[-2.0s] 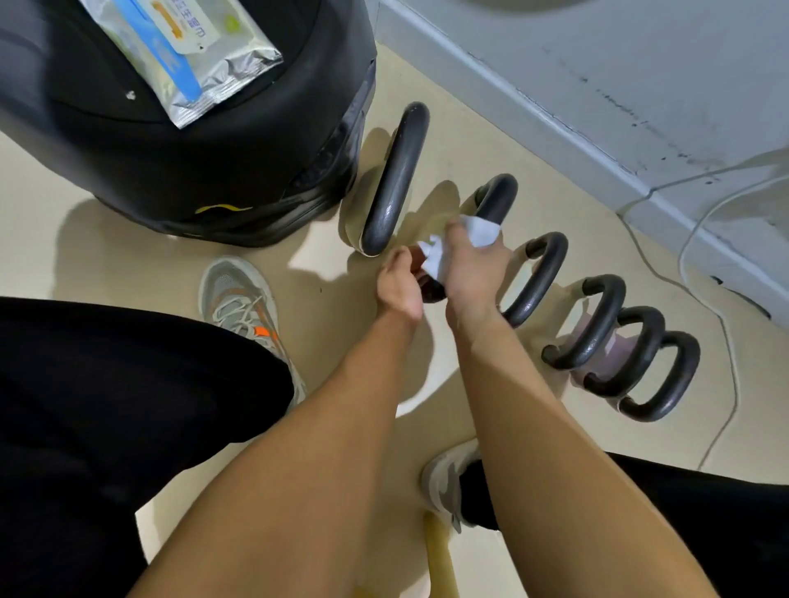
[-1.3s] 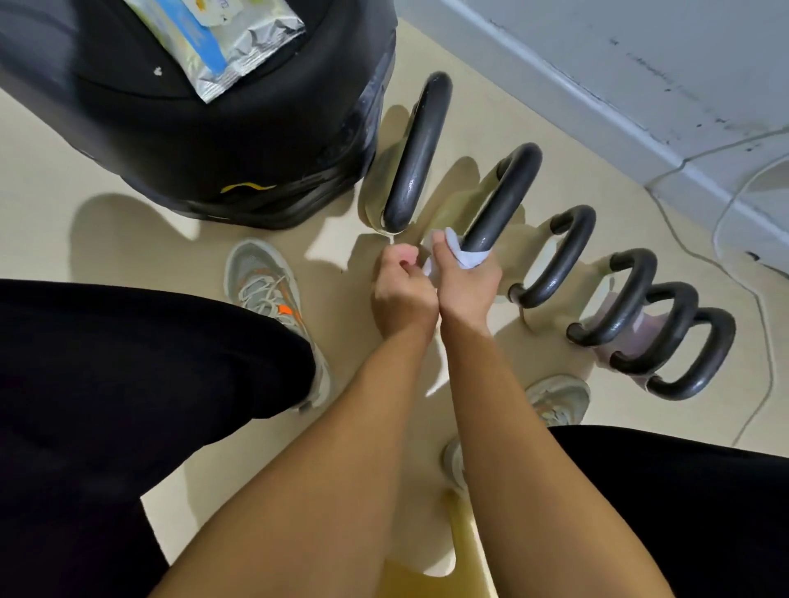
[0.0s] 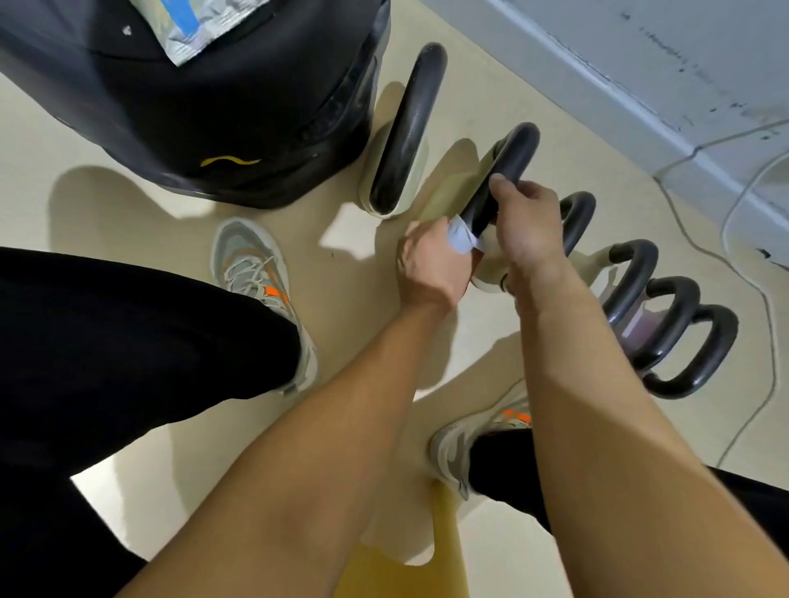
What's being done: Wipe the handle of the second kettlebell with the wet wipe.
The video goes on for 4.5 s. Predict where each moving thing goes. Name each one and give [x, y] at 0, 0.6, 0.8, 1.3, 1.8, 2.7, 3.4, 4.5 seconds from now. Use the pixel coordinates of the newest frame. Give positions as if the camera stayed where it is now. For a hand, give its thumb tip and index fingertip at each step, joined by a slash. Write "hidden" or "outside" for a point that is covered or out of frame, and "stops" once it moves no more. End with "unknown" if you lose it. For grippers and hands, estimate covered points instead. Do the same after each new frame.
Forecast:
white wet wipe: [461, 235] [447, 255] [458, 244] [449, 253] [471, 223] [526, 150] [495, 166] [484, 166]
left hand: [458, 231]/[453, 240] [453, 236]/[440, 243] [464, 235]/[452, 240] [441, 242]/[436, 243] [469, 240]/[464, 238] [574, 175]/[542, 189] [466, 176]/[460, 162] [454, 182]/[458, 192]
right hand: [498, 174]/[483, 190] [501, 174]/[482, 191] [499, 172]/[482, 185] [497, 169]/[479, 182] [518, 212]/[510, 229] [542, 217]/[539, 208] [485, 149]/[490, 159] [482, 135]/[488, 177]

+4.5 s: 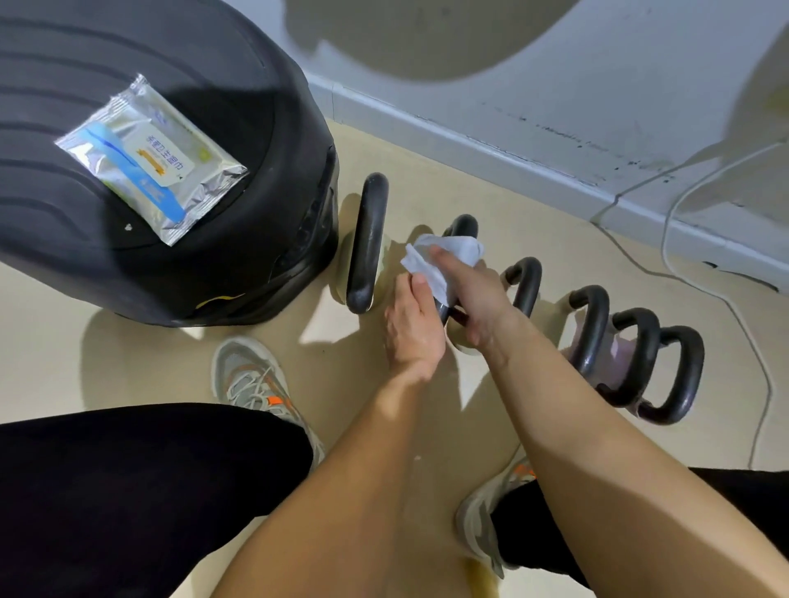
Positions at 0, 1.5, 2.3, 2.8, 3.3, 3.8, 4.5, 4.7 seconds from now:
white wet wipe: [438, 258] [453, 204] [449, 204] [435, 247] [471, 248] [489, 233] [486, 222] [481, 234]
left hand: [415, 277]/[422, 282] [413, 258]/[414, 267] [415, 260]/[413, 266] [424, 261]/[426, 269] [421, 261]/[420, 269] [418, 266]/[422, 269] [420, 273]/[427, 271] [418, 274]/[427, 271]
right hand: [428, 239]/[445, 262] [472, 210]/[446, 238] [484, 210]/[453, 221] [491, 212]/[445, 240] [507, 226]/[479, 240] [490, 258]/[495, 237] [498, 203]/[480, 228] [497, 205]/[460, 231]

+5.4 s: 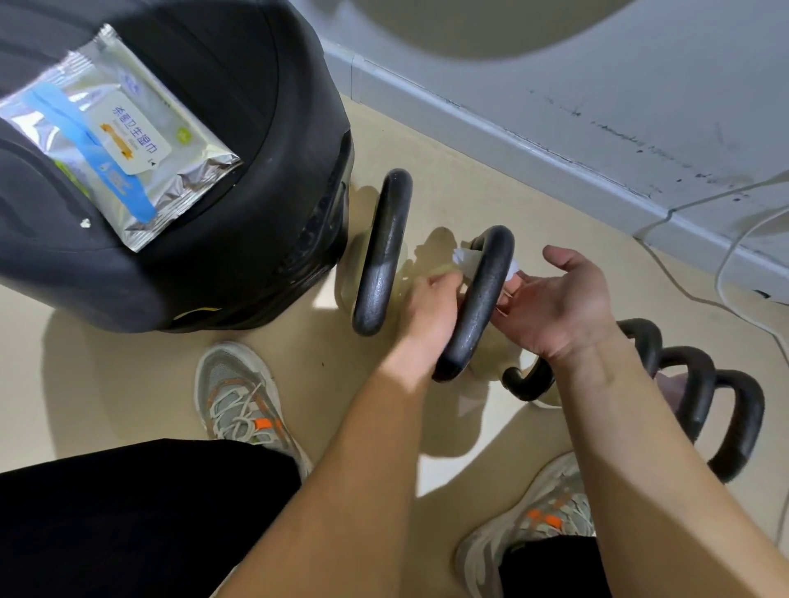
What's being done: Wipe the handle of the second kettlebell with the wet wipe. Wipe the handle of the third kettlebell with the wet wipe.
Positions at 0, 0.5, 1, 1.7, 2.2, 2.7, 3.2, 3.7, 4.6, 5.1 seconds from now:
white wet wipe: [471, 261] [480, 242] [517, 248] [514, 244] [520, 239] [526, 244] [524, 253] [550, 183] [547, 193] [541, 178]
left hand: [461, 271]/[465, 289] [478, 225]/[476, 227] [463, 231]/[476, 236] [460, 240]/[466, 252] [472, 230]/[476, 238] [476, 232]/[480, 229] [470, 235]/[478, 237] [503, 156]/[515, 177] [473, 175]/[486, 177] [490, 154]/[496, 139]
right hand: [538, 254]/[489, 258] [505, 262]/[506, 258] [507, 266]/[511, 254] [514, 253]/[522, 253] [525, 246]/[525, 247] [540, 245]/[526, 250] [553, 263]/[543, 258] [613, 202]/[598, 191] [620, 216]/[619, 201] [575, 207]/[577, 181]

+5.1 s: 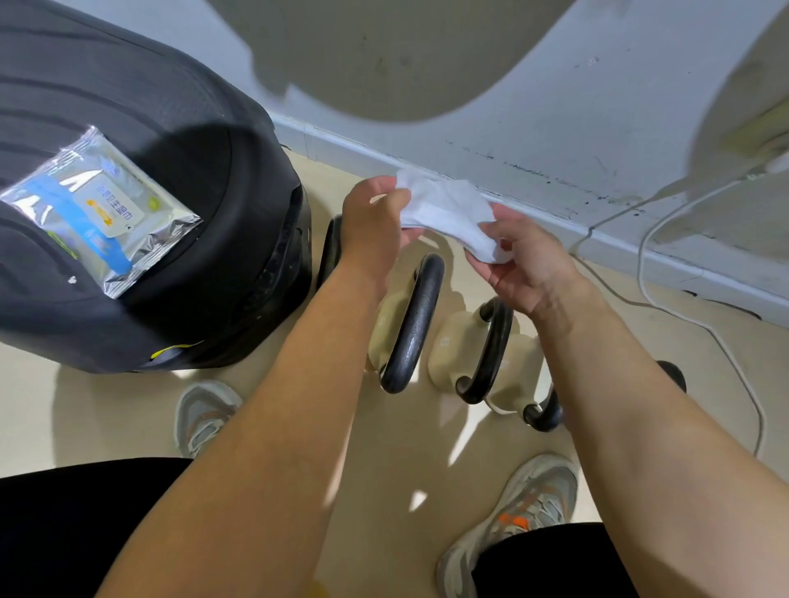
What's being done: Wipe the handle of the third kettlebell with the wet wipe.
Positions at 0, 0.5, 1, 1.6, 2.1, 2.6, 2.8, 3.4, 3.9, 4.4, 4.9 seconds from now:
white wet wipe: [449, 212] [425, 263] [417, 270] [404, 290] [402, 278] [403, 268] [402, 266] [414, 248] [409, 292] [406, 278] [424, 266]
left hand: [403, 198]/[406, 186] [398, 271]/[399, 284] [401, 274]/[413, 271] [384, 301]/[389, 286] [383, 294]/[390, 284] [383, 289]/[396, 285] [383, 288]/[393, 285] [380, 290]/[400, 290] [376, 304]/[375, 292] [369, 285]/[380, 289] [367, 288]/[378, 283]
right hand: [482, 232]/[482, 212] [452, 270]/[441, 266] [427, 260]/[406, 263] [405, 259]/[418, 280] [413, 244]/[406, 273] [421, 257]/[399, 276] [436, 233]/[408, 258] [458, 242]/[415, 253] [412, 235]/[413, 291] [422, 221]/[406, 273] [414, 301]/[390, 300]

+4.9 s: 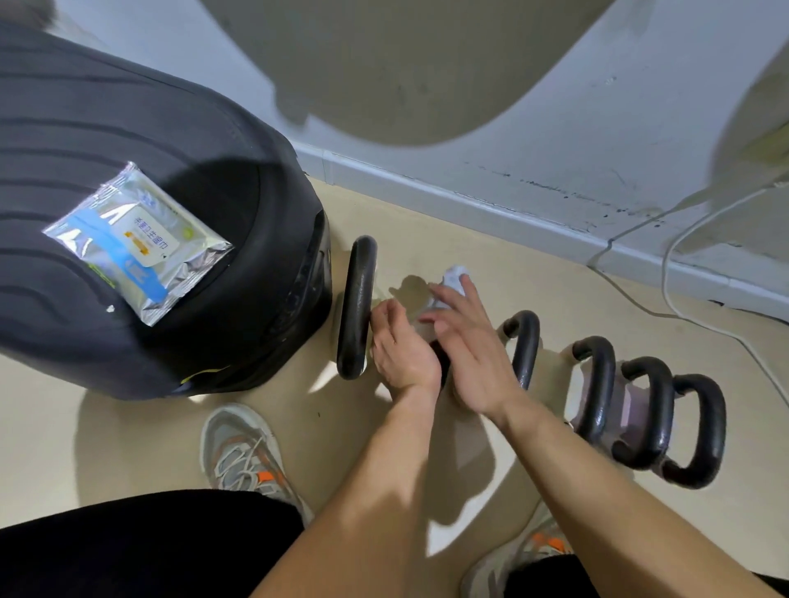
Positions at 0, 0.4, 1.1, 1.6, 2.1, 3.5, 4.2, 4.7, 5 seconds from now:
white wet wipe: [450, 285] [449, 263] [448, 290] [429, 291] [456, 414] [529, 361] [506, 369] [501, 358] [502, 361]
left hand: [392, 308]/[402, 302] [394, 306]/[406, 303] [393, 312]/[410, 311] [381, 366]/[398, 366] [426, 401]/[443, 381] [513, 332]/[479, 302] [485, 356]/[489, 345] [494, 389]/[497, 398] [509, 419]/[488, 409]
right hand: [441, 320]/[416, 319] [448, 295]/[445, 272] [431, 333]/[425, 296] [432, 319]/[422, 314] [480, 416]/[448, 412] [561, 382]/[582, 333] [506, 346]/[501, 343] [501, 316]/[493, 334] [501, 321]/[494, 344]

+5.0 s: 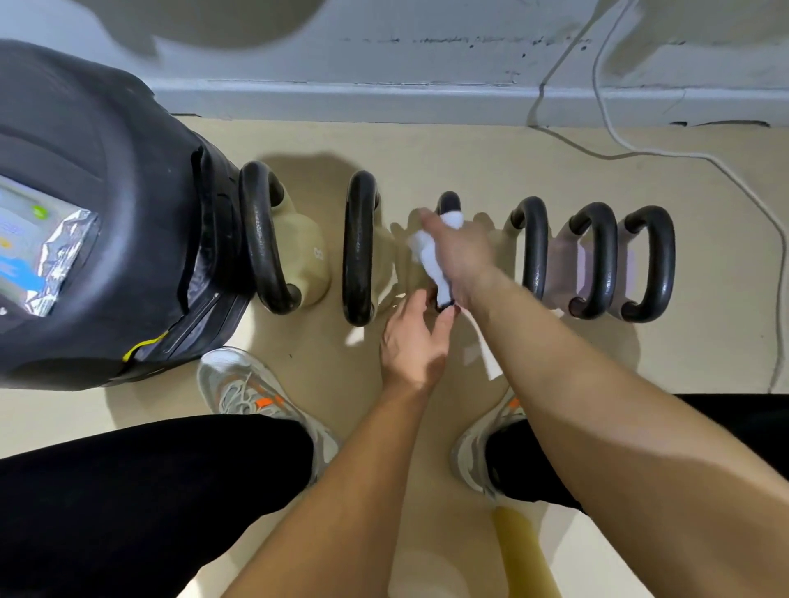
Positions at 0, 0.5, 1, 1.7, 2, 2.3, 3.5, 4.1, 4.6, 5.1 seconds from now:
white wet wipe: [434, 253] [431, 246] [440, 265] [455, 294] [466, 300] [463, 298] [449, 295] [480, 298] [477, 298] [473, 297]
left hand: [449, 307]/[433, 304] [446, 307]/[430, 303] [427, 327]/[432, 320] [432, 334]/[442, 321] [464, 333]/[442, 310] [421, 321]/[405, 297] [457, 317]/[435, 293] [470, 250]/[446, 248] [479, 271]/[444, 266] [424, 237]/[437, 241]
right hand: [420, 212]/[425, 238] [426, 203]/[432, 232] [432, 237]/[447, 254] [435, 339]/[452, 318] [471, 341]/[448, 326] [469, 330]/[453, 326] [484, 302]/[471, 303] [452, 218]/[467, 218] stops

